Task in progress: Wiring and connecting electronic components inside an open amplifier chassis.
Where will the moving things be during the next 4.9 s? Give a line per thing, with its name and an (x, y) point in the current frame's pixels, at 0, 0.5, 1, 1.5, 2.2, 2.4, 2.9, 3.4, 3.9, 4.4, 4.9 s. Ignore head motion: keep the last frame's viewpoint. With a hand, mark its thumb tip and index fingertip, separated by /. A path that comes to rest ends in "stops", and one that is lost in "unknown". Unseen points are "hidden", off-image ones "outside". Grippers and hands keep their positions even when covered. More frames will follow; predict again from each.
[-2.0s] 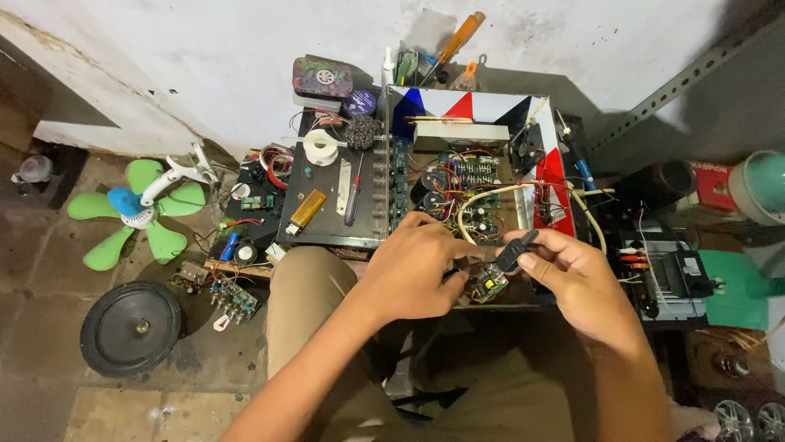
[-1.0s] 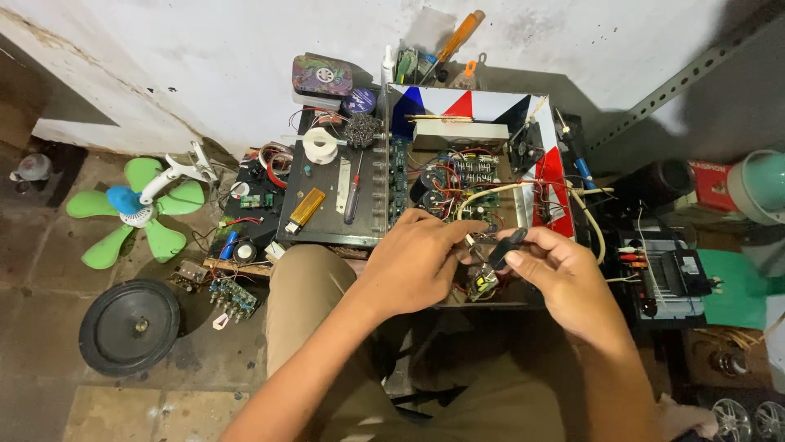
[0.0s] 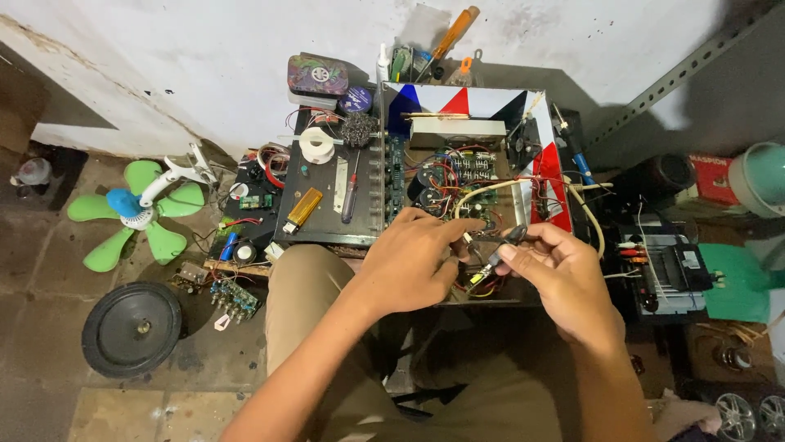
black USB dongle: (507, 243) (503, 244) (489, 242) (487, 241) stops
small green circuit board with wires: (478, 277) (479, 274) (480, 265) stops
left hand: (445, 263)/(477, 227) (459, 270)/(467, 256) (462, 270)/(466, 250) (459, 268)/(463, 247) (460, 266)/(463, 248) (459, 265)/(463, 249) (459, 266)/(463, 249) (452, 262)/(460, 249) stops
right hand: (503, 251)/(503, 235) (497, 251)/(509, 245) (491, 234)/(509, 234) (489, 228)/(501, 226) stops

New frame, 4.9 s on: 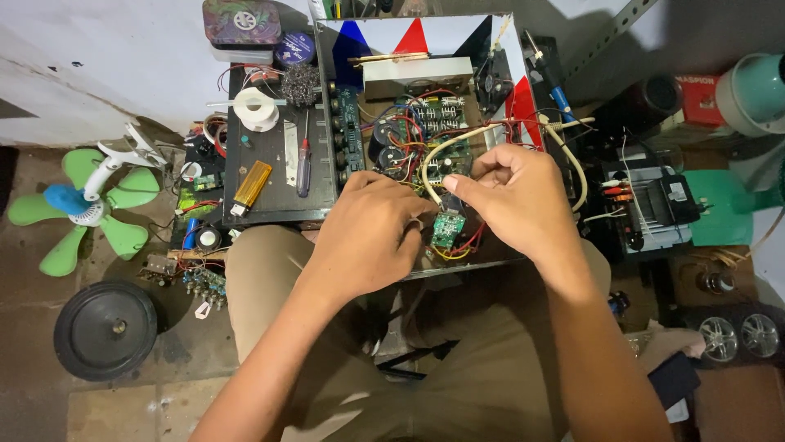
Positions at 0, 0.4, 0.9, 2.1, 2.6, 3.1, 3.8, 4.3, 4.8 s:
black USB dongle: (451, 201) (470, 200) (487, 216) (493, 229) (498, 226) (498, 225) (518, 202) (512, 207) (488, 191)
small green circuit board with wires: (448, 228) (444, 234) (463, 243) (461, 248) (464, 245) (465, 246) (446, 241) (434, 246) (418, 255)
left hand: (414, 229)/(429, 213) (448, 237)/(444, 216) (474, 269)/(465, 231) (474, 276)/(464, 237) (477, 271)/(460, 251) (472, 271)/(452, 263) (449, 259)/(458, 223) (418, 258)/(448, 228) (419, 264)/(422, 251)
right hand: (457, 186)/(470, 183) (473, 209)/(468, 192) (491, 229)/(484, 201) (483, 233)/(477, 210) (487, 232)/(482, 208) (492, 232)/(486, 208) (506, 213)/(512, 183) (499, 219)/(514, 190) (479, 208)/(491, 178)

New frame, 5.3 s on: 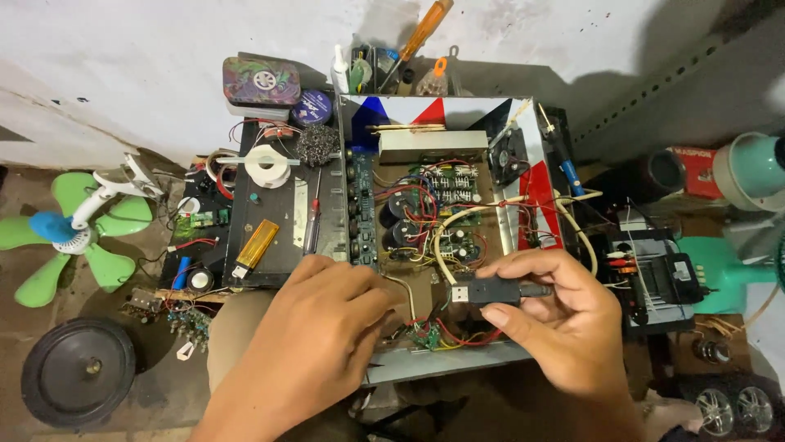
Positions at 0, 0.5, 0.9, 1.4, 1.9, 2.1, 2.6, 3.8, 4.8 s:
black USB dongle: (494, 291) (512, 329) (492, 343) (474, 340) hidden hidden hidden hidden hidden
left hand: (392, 314)/(398, 306) (396, 314)/(392, 308) (388, 335)/(392, 339) (387, 332)/(404, 314) (388, 320)/(396, 334) (389, 314)/(401, 328) (415, 320)/(405, 335) (398, 324)/(411, 308) (289, 355)/(314, 352)
right hand: (488, 307)/(503, 280) (509, 351)/(519, 319) (499, 362)/(487, 336) (460, 351)/(447, 337) (451, 352)/(441, 355) (445, 352)/(450, 352) (433, 347)/(449, 343) (432, 345)/(453, 346) (398, 364)/(413, 353)

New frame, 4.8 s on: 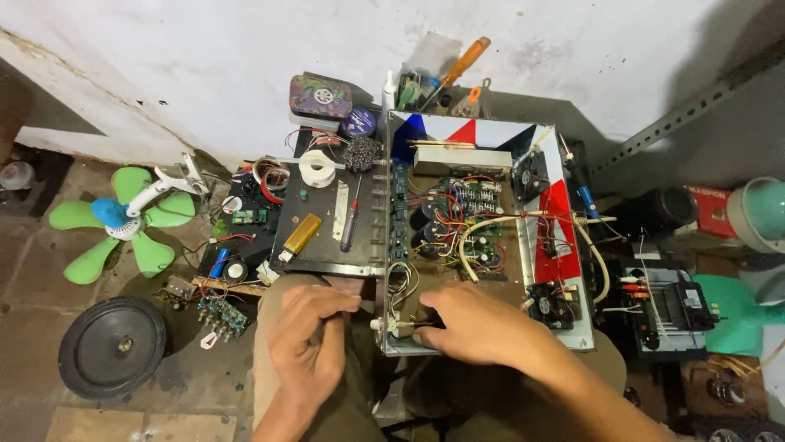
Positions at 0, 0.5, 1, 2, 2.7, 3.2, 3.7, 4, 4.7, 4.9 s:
black USB dongle: hidden hidden hidden (472, 286) (510, 348) (521, 344) (498, 322) (505, 314) (512, 325) (501, 312)
short black audio plug lead: (364, 309) (337, 323) (320, 335) hidden hidden (460, 345) (457, 330) (465, 320) (455, 321) (459, 324)
left hand: (335, 310)/(357, 308) (313, 320)/(335, 316) (296, 332)/(318, 323) (299, 336)/(323, 324) (362, 337)/(375, 324) (496, 357)/(486, 338) (477, 343)/(480, 326) (494, 336)/(492, 318) (483, 327)/(476, 324) (489, 334)/(486, 314)
right hand: (422, 339)/(435, 333) (424, 334)/(441, 341) (425, 334)/(452, 338) (451, 279)/(451, 279) (496, 353)/(507, 344) (508, 350)/(513, 329) (500, 342)/(507, 316) (504, 338)/(515, 316) (493, 336)/(497, 303) (494, 324)/(492, 288)

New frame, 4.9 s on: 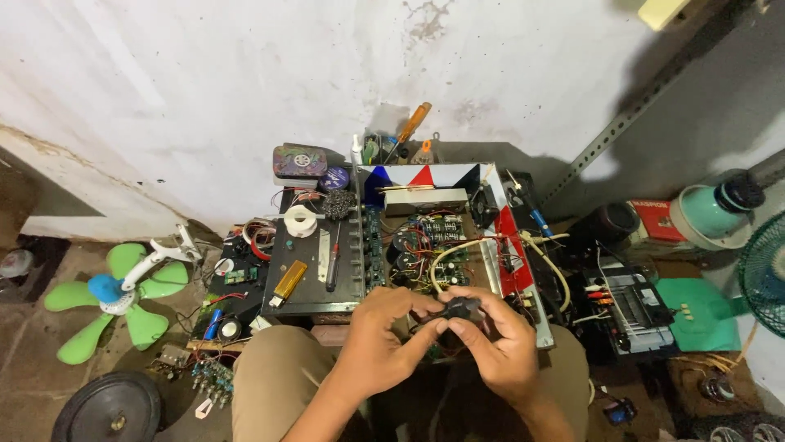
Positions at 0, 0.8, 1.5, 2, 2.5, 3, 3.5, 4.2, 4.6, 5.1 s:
black USB dongle: (460, 309) (453, 306) (457, 306) (459, 304) (475, 296) (476, 309) (472, 309) (429, 341) (414, 336) (412, 335)
short black audio plug lead: (423, 320) (414, 328) (416, 329) (411, 339) (431, 324) (434, 323) (433, 327) (389, 330) (378, 322) (384, 317)
left hand: (447, 324)/(445, 310) (439, 321)/(441, 319) (441, 325)/(443, 317) (378, 297)/(409, 311) (409, 316)/(418, 308) (421, 324)/(426, 320) (419, 322)/(426, 322) (410, 337)/(416, 325) (393, 325)/(404, 320) (387, 325)/(396, 325)
right hand: (455, 320)/(450, 291) (457, 311)/(440, 284) (458, 316)/(444, 287) (464, 306)/(453, 279) (483, 300)/(472, 276) (474, 321)/(474, 294) (472, 318)/(469, 290) (412, 351)/(409, 315) (403, 341)/(402, 307) (402, 341)/(400, 312)

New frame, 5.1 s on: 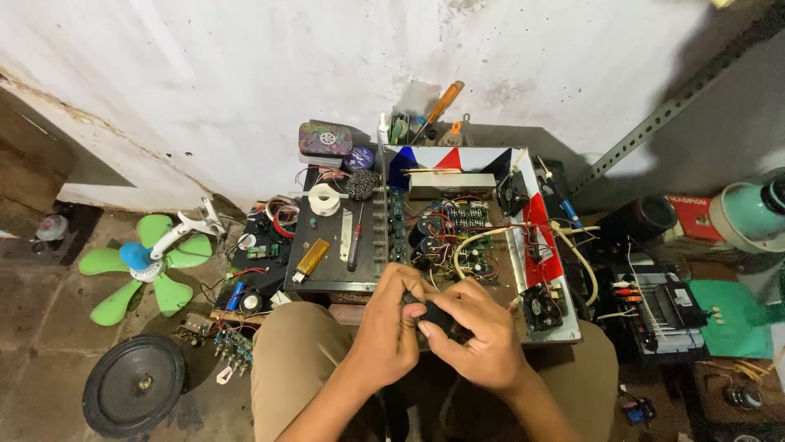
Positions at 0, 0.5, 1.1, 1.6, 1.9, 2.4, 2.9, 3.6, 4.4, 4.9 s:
black USB dongle: (437, 317) (446, 309) (441, 310) (437, 311) (438, 310) (435, 309) (432, 312) (430, 319) (412, 318) (400, 318)
short black audio plug lead: (408, 297) (415, 294) (422, 285) (421, 283) (428, 284) (422, 283) (419, 286) (417, 285) (430, 294) (393, 278)
left hand: (414, 304)/(420, 306) (408, 289)/(420, 288) (413, 286)/(414, 275) (422, 293)/(419, 278) (428, 293)/(422, 282) (425, 292)/(420, 278) (421, 295)/(413, 280) (418, 295)/(419, 276) (430, 302)/(435, 302) (391, 284)/(401, 282)
right hand: (425, 323)/(424, 293) (434, 315)/(430, 287) (432, 308)/(431, 272) (431, 280)/(430, 279) (442, 271)/(431, 275) (433, 281)/(433, 294) (423, 265)/(458, 297) (430, 275)/(434, 292) (444, 274)/(468, 313) (450, 306)/(445, 273)

